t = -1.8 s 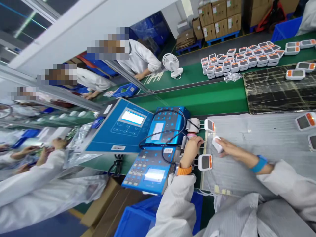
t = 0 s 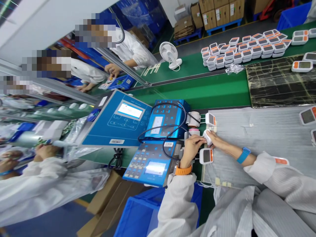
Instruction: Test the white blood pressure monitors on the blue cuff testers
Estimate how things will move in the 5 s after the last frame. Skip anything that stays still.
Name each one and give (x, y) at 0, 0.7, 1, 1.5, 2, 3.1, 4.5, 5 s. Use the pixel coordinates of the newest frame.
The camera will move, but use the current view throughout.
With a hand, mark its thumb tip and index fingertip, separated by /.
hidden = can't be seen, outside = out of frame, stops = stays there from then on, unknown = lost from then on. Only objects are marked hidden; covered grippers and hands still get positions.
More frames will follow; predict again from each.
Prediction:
white and orange blood pressure monitor: (308, 116) (308, 116) (308, 116) (308, 116) (312, 113) (305, 110) outside (315, 139)
white and orange blood pressure monitor: (314, 136) (314, 136) (314, 136) (314, 136) (314, 136) (314, 136) outside outside
left hand: (205, 139)/(206, 141) (205, 140)/(204, 139) (206, 143)/(204, 128) (213, 143)/(204, 128) (308, 127)/(307, 106) (310, 121)/(304, 104) outside (312, 142)/outside
right hand: (206, 131)/(204, 136) (203, 133)/(204, 132) (207, 133)/(202, 137) (303, 150)/(290, 146) outside/(310, 116) outside outside outside

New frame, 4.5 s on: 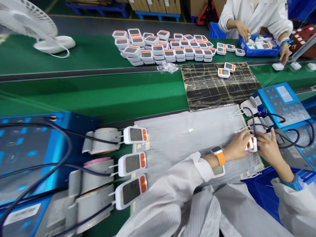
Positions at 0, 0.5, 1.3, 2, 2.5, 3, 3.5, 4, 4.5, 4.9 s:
white and orange blood pressure monitor: (218, 170) (218, 170) (218, 170) (218, 170) (218, 170) (217, 169) (227, 161) (233, 113) stops
white and orange blood pressure monitor: (250, 144) (237, 134) (213, 90) (236, 52) (237, 59) stops
white and orange blood pressure monitor: (252, 145) (238, 135) (213, 93) (235, 56) (236, 63) stops
white and orange blood pressure monitor: (255, 145) (239, 136) (213, 95) (234, 59) (234, 65) stops
left hand: (251, 156)/(256, 137) (235, 138)/(241, 128) (193, 108)/(192, 99) unknown
right hand: (258, 145)/(252, 145) (254, 140)/(250, 136) (210, 101)/(205, 88) (230, 63)/(231, 56) (208, 96)/(210, 87) (216, 161)/(216, 160) (238, 115)/(232, 114) (234, 112)/(230, 113) stops

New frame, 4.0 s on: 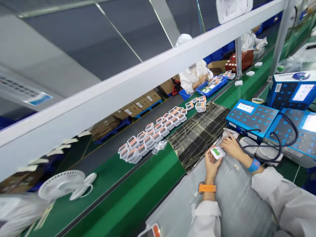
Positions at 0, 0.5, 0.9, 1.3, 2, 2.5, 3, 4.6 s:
white and orange blood pressure monitor: (216, 153) (217, 153) (218, 153) (218, 153) (219, 152) (219, 152) (221, 149) (223, 149)
white and orange blood pressure monitor: (151, 232) (151, 232) (151, 232) (151, 232) (151, 232) (151, 232) (151, 232) outside
left hand: (222, 157)/(212, 148) (222, 158)/(212, 147) (222, 157)/(212, 146) (223, 157)/(212, 146) (223, 157)/(212, 145) (224, 157)/(212, 145) (230, 155)/(218, 144) outside
right hand: (222, 146)/(220, 148) (221, 146)/(220, 149) (221, 145)/(221, 148) (222, 146)/(221, 149) (225, 149)/(223, 151) (223, 151)/(224, 154) (230, 147)/(225, 149) (175, 217)/(166, 214)

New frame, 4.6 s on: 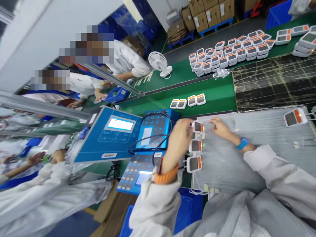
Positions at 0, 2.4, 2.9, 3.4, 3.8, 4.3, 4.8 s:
white and orange blood pressure monitor: (197, 126) hidden hidden (294, 60) stops
white and orange blood pressure monitor: (174, 103) hidden (217, 151) (218, 143) (191, 127) stops
left hand: (192, 129)/(189, 124) (226, 136)/(222, 121) (186, 121)/(184, 117) (189, 124)/(193, 123) (190, 124)/(192, 125) stops

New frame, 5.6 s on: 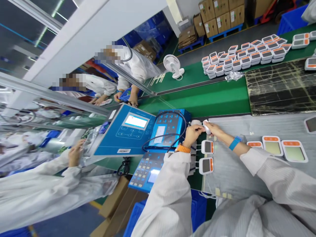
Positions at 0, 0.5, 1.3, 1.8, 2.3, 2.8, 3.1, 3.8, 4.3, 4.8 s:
white and orange blood pressure monitor: (273, 145) (273, 145) (273, 145) (273, 145) (273, 145) (273, 145) (273, 145) (273, 145) (273, 145) (288, 154)
white and orange blood pressure monitor: (294, 151) (294, 151) (292, 147) (293, 144) outside outside outside outside outside outside
left hand: (205, 130)/(205, 130) (206, 136)/(205, 123) (249, 152)/(247, 139) (300, 150)/(284, 139) outside outside outside outside outside (292, 158)/(292, 142)
right hand: (203, 122)/(203, 127) (201, 133)/(205, 128) (271, 162)/(271, 146) (289, 159)/(282, 141) outside outside outside outside outside (293, 149)/(286, 148)

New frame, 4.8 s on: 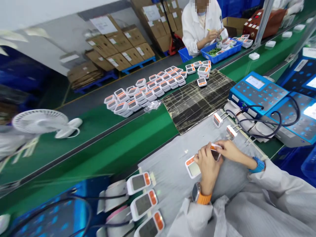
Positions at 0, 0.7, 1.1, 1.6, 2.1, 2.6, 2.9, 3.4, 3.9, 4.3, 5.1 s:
white and orange blood pressure monitor: (215, 152) (240, 148) (241, 148) (241, 148) (241, 148) (242, 147) (242, 147) (245, 147) (248, 146) stops
left hand: (218, 154)/(211, 143) (245, 155)/(238, 143) (245, 153)/(240, 142) (247, 153)/(241, 140) (247, 153)/(241, 140) (248, 152)/(242, 139) (247, 152)/(243, 139) (248, 152)/(244, 138) (252, 152)/(246, 135) (251, 158)/(238, 141) (185, 175)/(183, 173)
right hand: (214, 147)/(211, 149) (248, 138)/(245, 140) (245, 139)/(244, 141) (246, 139)/(244, 141) (250, 143)/(248, 146) (250, 140)/(245, 141) (246, 138)/(244, 140) (255, 142)/(250, 143) (255, 143)/(250, 145) (247, 145)/(249, 135) (233, 130)/(237, 127)

